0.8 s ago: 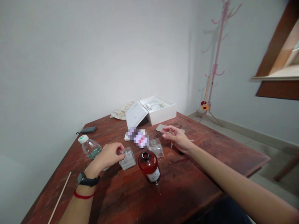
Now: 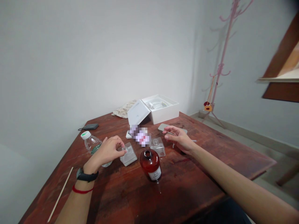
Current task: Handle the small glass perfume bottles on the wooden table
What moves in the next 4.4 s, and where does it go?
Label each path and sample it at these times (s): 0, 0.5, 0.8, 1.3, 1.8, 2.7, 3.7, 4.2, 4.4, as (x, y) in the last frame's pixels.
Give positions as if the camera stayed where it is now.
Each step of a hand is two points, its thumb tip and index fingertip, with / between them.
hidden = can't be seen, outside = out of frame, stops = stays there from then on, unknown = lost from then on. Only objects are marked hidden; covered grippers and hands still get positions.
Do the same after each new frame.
left hand: (126, 151)/(123, 151) (128, 152)/(124, 151) (128, 155)/(126, 153) (132, 159)/(131, 148) unknown
right hand: (164, 138)/(165, 130) (164, 138)/(164, 131) (164, 136)/(164, 133) (167, 132)/(165, 133) (167, 132)/(165, 133) (166, 135)/(162, 136) (172, 125)/(172, 140) (174, 124)/(172, 126) (173, 124)/(173, 130)

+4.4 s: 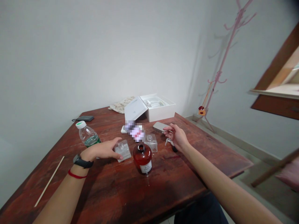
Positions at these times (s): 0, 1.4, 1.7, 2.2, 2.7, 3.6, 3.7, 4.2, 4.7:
left hand: (121, 159)/(123, 142) (118, 130)/(109, 144) (116, 127)/(117, 125) (111, 133)/(113, 134) (111, 134)/(113, 137) (114, 135)/(121, 136) (114, 136)/(122, 137) (122, 146)/(127, 136) (120, 149)/(125, 138)
right hand: (168, 123)/(167, 128) (164, 132)/(168, 128) (165, 132)/(167, 128) (167, 134)/(169, 130) (168, 135)/(173, 131) (167, 134)/(168, 129) stops

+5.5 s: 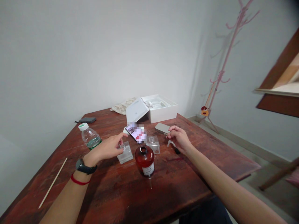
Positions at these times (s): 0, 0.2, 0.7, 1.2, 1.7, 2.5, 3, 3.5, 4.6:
frosted square glass perfume bottle: (125, 153) (125, 153) (125, 153) (126, 144) (126, 133) (120, 125) (126, 128) (142, 137) (145, 142)
clear square glass perfume bottle: (153, 145) (153, 145) (153, 145) (153, 145) (153, 145) (153, 142) (154, 136) stops
left hand: (122, 150)/(128, 139) (124, 149)/(127, 139) (124, 162)/(123, 151) (126, 149)/(125, 138) (128, 136)/(123, 126) (120, 127)/(115, 116) (128, 131)/(123, 120) (142, 143)/(136, 130) (146, 149)/(143, 135)
right hand: (169, 136)/(170, 131) (169, 135)/(170, 131) (169, 135)/(170, 131) (167, 137)/(167, 132) (162, 141)/(160, 148) (165, 152)/(147, 146) (160, 145)/(149, 139) (153, 146)/(149, 139) (149, 153)/(147, 138)

